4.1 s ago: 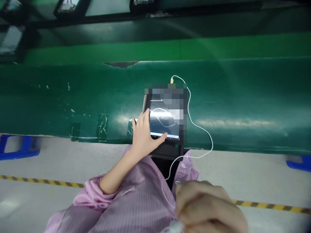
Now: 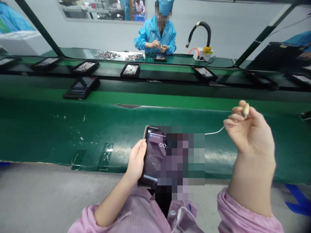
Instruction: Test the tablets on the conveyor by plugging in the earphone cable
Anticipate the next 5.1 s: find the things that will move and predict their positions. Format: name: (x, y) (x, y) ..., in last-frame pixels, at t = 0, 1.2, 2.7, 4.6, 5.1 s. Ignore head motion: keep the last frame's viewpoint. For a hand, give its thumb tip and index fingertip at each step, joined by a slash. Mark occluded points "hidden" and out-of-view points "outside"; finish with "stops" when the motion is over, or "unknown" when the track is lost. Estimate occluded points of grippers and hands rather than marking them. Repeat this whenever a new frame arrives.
black tablet: (164, 161) (162, 151) (160, 144) stops
white earphone cable: (214, 133) (179, 162) (205, 162) hidden hidden
left hand: (146, 141)/(152, 142) (140, 149)/(145, 146) (156, 157)/(148, 136) (158, 155)/(150, 138) (158, 155)/(149, 138)
right hand: (242, 105)/(240, 106) (174, 134)/(172, 125) (178, 232)/outside unknown

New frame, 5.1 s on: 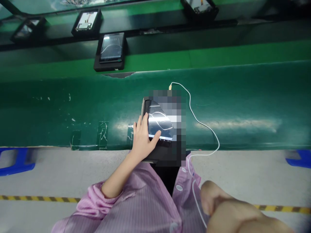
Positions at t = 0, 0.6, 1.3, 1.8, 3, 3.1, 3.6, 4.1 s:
black tablet: (162, 120) (163, 120) (162, 120) (161, 124) (161, 130) stops
white earphone cable: hidden (215, 140) (215, 144) (195, 122) (192, 120) (193, 119) (190, 116) (197, 116)
left hand: (159, 131)/(148, 113) (163, 134)/(148, 113) (160, 150)/(146, 124) (164, 165)/(146, 136) (165, 164)/(161, 125) (164, 164)/(161, 125) (164, 164)/(160, 125) (158, 156)/(156, 136)

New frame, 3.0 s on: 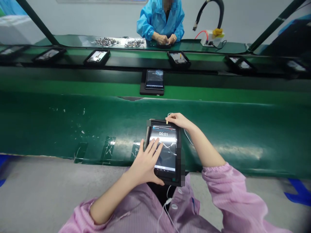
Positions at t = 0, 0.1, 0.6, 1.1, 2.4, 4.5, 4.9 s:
black tablet: (163, 149) (163, 149) (163, 146) (162, 146) (179, 84) (167, 83) (167, 83)
black tablet: (155, 79) (155, 79) (155, 79) (155, 79) (155, 79) (142, 142) (147, 142)
white earphone cable: (190, 142) (190, 141) (188, 138) (193, 139) (201, 99) (165, 108) (152, 112)
black foam tray: (164, 153) (164, 153) (164, 152) (162, 151) (179, 91) (169, 86) (169, 86)
black foam tray: (153, 83) (153, 83) (153, 83) (153, 83) (153, 83) (140, 149) (145, 146)
left hand: (165, 184)/(163, 144) (165, 184)/(163, 144) (164, 184)/(162, 144) (157, 176)/(159, 154) (168, 80)/(166, 82) (148, 171)/(131, 136) (146, 172)/(132, 139)
right hand: (163, 119)/(167, 123) (163, 119)/(167, 123) (177, 101)/(177, 107) (186, 97)/(183, 101) (191, 79)/(186, 86) (163, 101)/(165, 104) (150, 107)/(154, 111)

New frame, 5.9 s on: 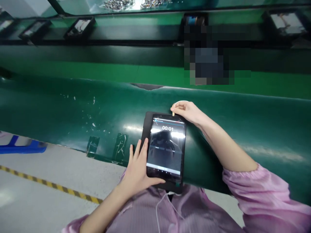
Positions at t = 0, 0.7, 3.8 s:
black tablet: (166, 146) (167, 138) (166, 137)
white earphone cable: (174, 111) (224, 164) (202, 175)
black foam tray: (163, 151) (164, 142) (164, 142)
left hand: (162, 179)/(145, 139) (161, 157)/(149, 131) (166, 158)/(152, 132)
right hand: (167, 110)/(172, 111) (173, 210)/(167, 209) outside

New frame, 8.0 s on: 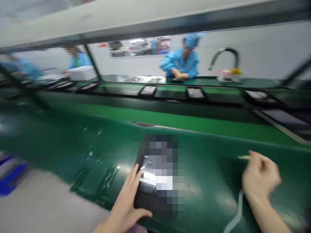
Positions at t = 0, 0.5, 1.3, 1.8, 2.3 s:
black tablet: (158, 170) (190, 116) (191, 109) stops
white earphone cable: (240, 204) (238, 213) (192, 142) (176, 143) (181, 144)
black foam tray: (155, 175) (190, 121) (191, 113) stops
left hand: (144, 208)/(139, 168) (185, 132)/(178, 112) (183, 146)/(187, 146) (174, 144)/(174, 147) (177, 149)/(177, 153)
right hand: (254, 154)/(249, 158) (253, 153)/(245, 159) (184, 143)/(182, 143) (176, 142)/(176, 146) (177, 145)/(178, 150)

